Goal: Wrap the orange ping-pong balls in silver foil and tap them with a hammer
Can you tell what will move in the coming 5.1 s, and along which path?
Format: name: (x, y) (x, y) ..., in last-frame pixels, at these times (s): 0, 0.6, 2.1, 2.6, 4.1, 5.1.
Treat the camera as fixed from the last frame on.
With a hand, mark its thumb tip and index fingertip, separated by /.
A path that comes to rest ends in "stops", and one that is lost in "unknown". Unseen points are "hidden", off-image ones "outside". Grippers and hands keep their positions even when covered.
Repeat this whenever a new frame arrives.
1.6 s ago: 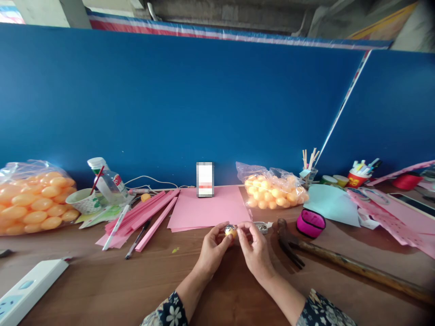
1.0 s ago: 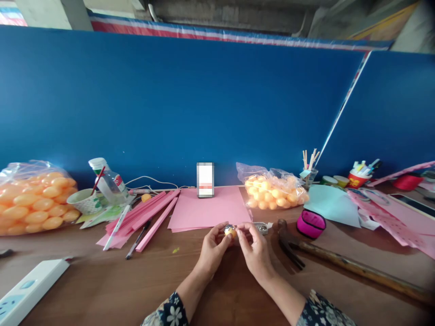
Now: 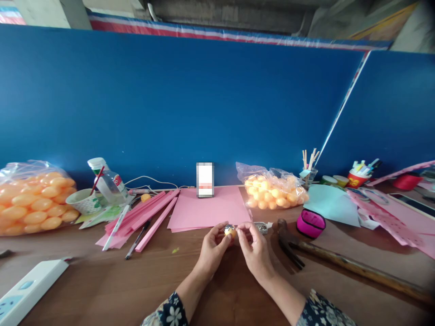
right hand: (241, 231)/(239, 230) (239, 232)/(238, 230) (236, 231)/(235, 235) stops

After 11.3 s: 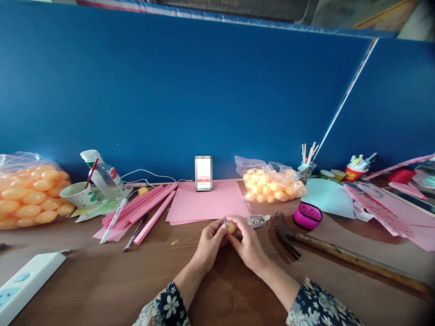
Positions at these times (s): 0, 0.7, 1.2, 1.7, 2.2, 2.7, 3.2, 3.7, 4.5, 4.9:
claw hammer with wooden handle: (331, 250) (331, 250) (331, 250) (331, 250) (331, 250) (324, 268) (311, 295) (296, 287) stops
left hand: (226, 224)/(231, 217) (232, 231)/(233, 219) (234, 233)/(232, 215) (233, 229)/(230, 213) (234, 228)/(230, 215) (235, 233)/(228, 214) (236, 235)/(232, 220) (241, 241)/(239, 223) (239, 238)/(238, 222) (239, 237)/(237, 222)
right hand: (231, 233)/(228, 219) (230, 232)/(232, 223) (231, 232)/(233, 224) (229, 233)/(233, 219) (316, 246)/(305, 232) (313, 265)/(303, 257) (293, 273)/(283, 266) (271, 254)/(266, 254) (265, 245)/(262, 249) (266, 246)/(263, 246)

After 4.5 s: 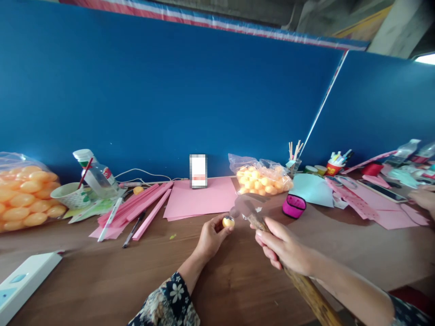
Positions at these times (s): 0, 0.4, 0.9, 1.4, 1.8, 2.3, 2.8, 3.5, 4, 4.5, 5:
claw hammer with wooden handle: (280, 254) (280, 254) (279, 258) (279, 254) (277, 256) (281, 256) (281, 256) (310, 251) (310, 250) (312, 245) (314, 244)
left hand: (234, 227)/(233, 214) (233, 226)/(232, 214) (233, 226)/(231, 213) (233, 227)/(232, 213) (234, 228)/(232, 213) (233, 230)/(228, 214) (233, 229)/(228, 214) (231, 226)/(224, 215) (232, 226)/(225, 212) stops
right hand: (257, 229)/(254, 234) (257, 230)/(255, 231) (256, 232)/(253, 233) (255, 231)/(257, 239) (255, 233)/(254, 239) (258, 229)/(256, 233) (258, 233)/(255, 237) (292, 242)/(287, 236) (296, 243)/(291, 236) (299, 240)/(292, 234) (292, 226)/(286, 218)

